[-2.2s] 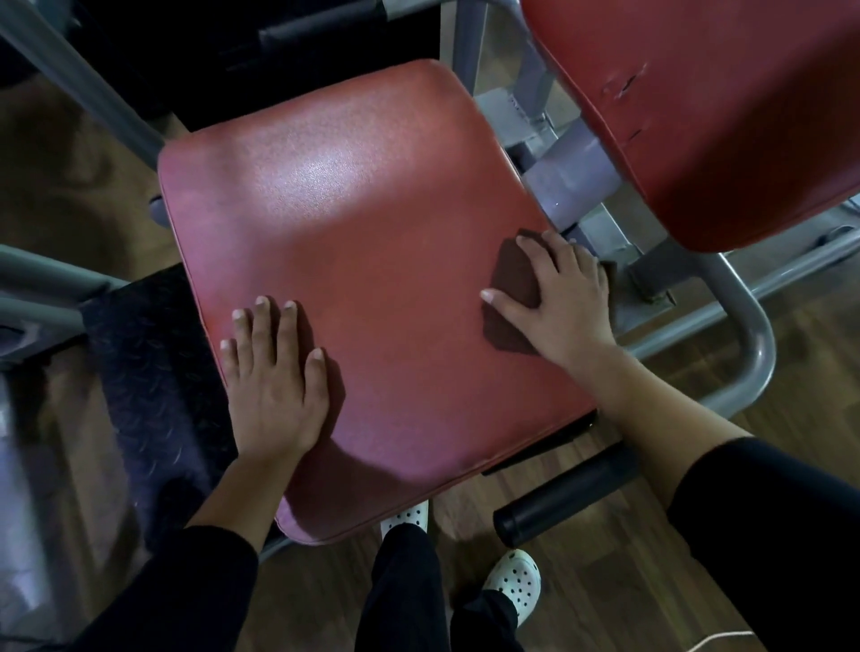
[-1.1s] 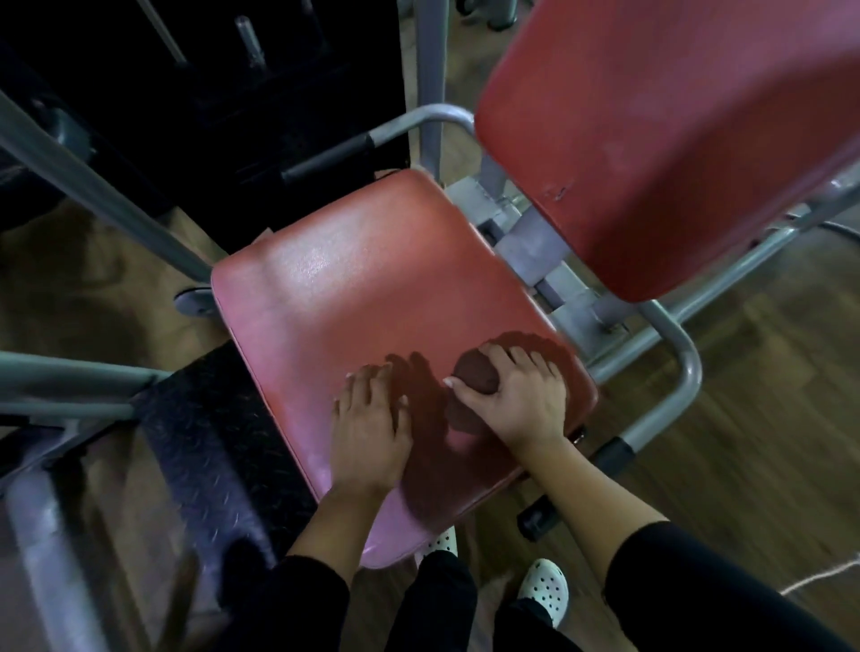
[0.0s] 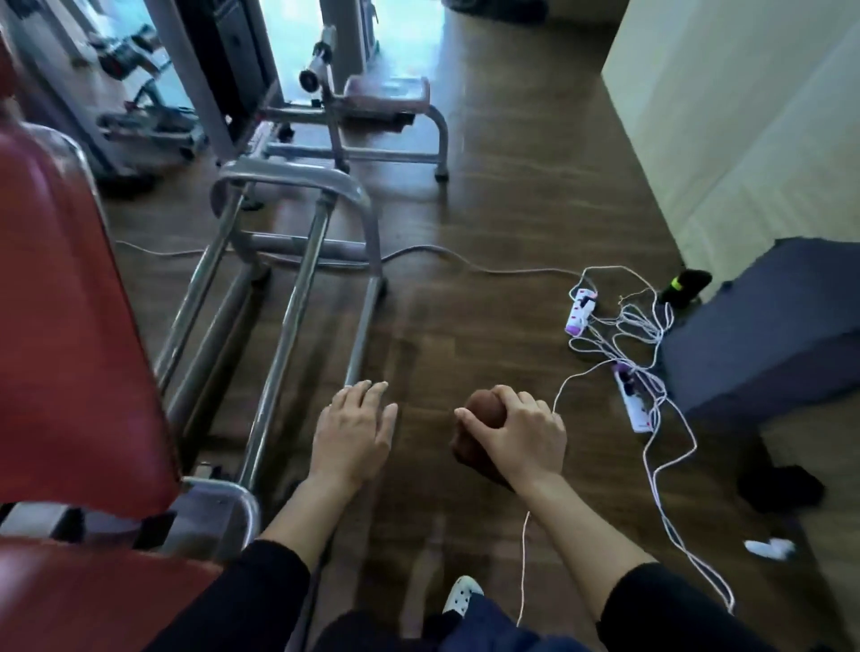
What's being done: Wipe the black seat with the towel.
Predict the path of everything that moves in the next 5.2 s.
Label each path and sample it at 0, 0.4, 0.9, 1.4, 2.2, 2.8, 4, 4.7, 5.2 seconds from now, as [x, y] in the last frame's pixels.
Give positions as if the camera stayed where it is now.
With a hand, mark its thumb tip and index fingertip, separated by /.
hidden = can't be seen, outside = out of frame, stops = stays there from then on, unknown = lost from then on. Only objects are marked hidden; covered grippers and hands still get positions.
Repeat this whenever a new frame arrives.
brown towel: [486, 433] [530, 302] [528, 153] [569, 69] outside outside outside outside outside
left hand: [392, 407]/[380, 394] [464, 267]/[449, 268] [493, 115]/[484, 121] [541, 37]/[529, 47] outside outside outside outside outside
right hand: [459, 411]/[492, 397] [509, 281]/[534, 280] [516, 135]/[537, 141] [558, 54]/[573, 60] outside outside outside outside outside

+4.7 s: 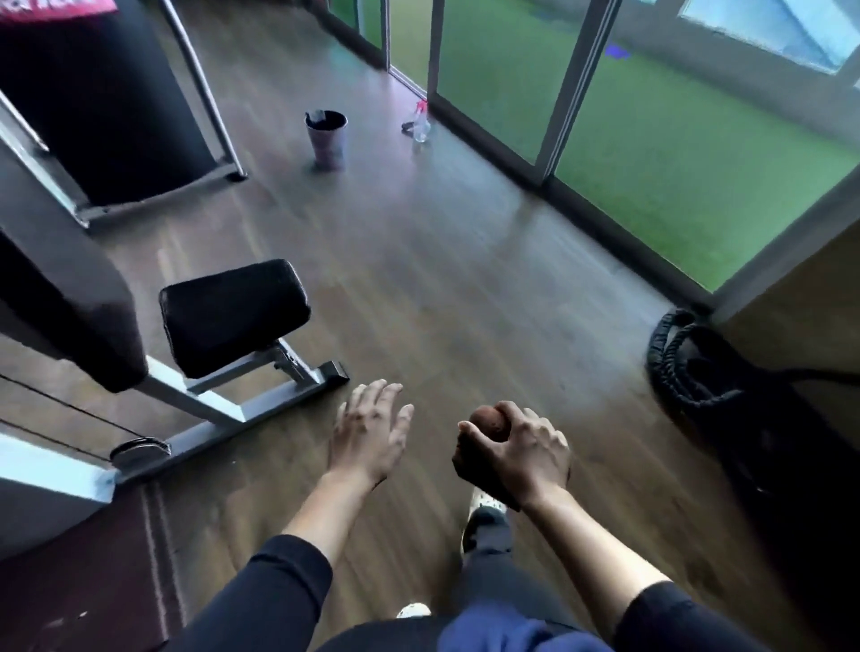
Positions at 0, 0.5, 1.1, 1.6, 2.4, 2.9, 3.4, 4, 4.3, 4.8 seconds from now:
brown towel: [489, 452] [410, 268] [288, 241] [262, 264] [278, 282] [283, 296] [257, 300] [261, 297] [238, 296] [225, 276]
left hand: [407, 406]/[395, 388] [342, 267]/[332, 282] [241, 261]/[232, 278] [221, 306]/[197, 309] [222, 310]/[194, 312] [220, 316]/[197, 310] [211, 321]/[198, 318] [262, 284]/[251, 281] [236, 281]/[224, 279] [243, 265]/[231, 254]
right hand: [464, 425]/[494, 418] [386, 258]/[402, 254] [263, 238]/[276, 235] [239, 273]/[243, 259] [255, 290]/[249, 277] [259, 302]/[258, 287] [228, 304]/[232, 291] [277, 269]/[276, 259] [277, 270]/[276, 258] [267, 271]/[272, 257]

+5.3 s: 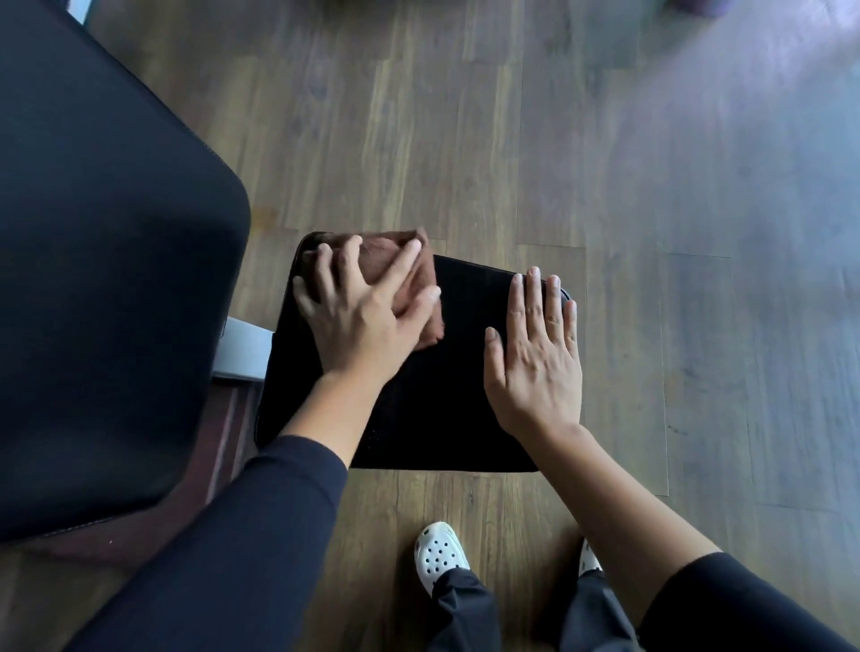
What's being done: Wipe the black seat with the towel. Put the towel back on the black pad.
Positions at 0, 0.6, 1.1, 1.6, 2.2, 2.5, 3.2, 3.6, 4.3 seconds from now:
brown towel: [379, 289] [355, 399] [361, 420] [494, 327] [428, 454] [371, 588] hidden hidden hidden
left hand: [429, 288]/[410, 249] [413, 405]/[387, 354] [420, 424]/[390, 370] [569, 342]/[533, 280] [469, 458]/[455, 420] [431, 572]/[397, 515] unknown
right hand: [495, 326]/[525, 275] [494, 366]/[512, 307] [522, 387]/[540, 325] [626, 406]/[649, 345] [614, 474]/[633, 395] [614, 626]/[607, 460] unknown

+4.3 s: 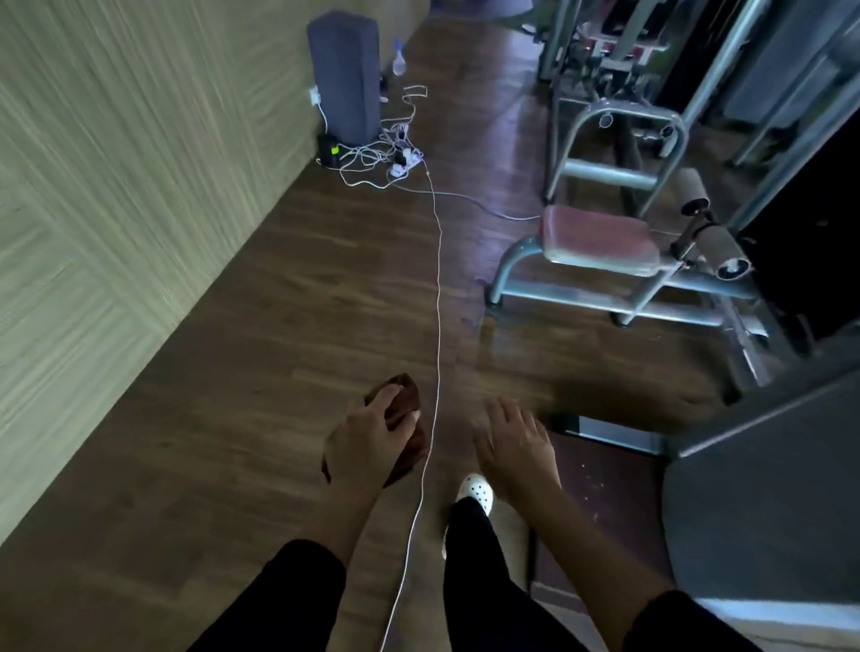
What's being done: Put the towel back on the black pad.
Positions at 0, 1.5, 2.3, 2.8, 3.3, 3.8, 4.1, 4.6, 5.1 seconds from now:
brown towel: [384, 429] [413, 52] outside outside outside outside outside outside outside
left hand: [417, 413]/[400, 384] [423, 47]/[416, 41] outside outside outside outside outside outside outside
right hand: [475, 426]/[487, 423] [446, 55]/[451, 68] [449, 1]/[453, 12] outside outside outside outside outside outside

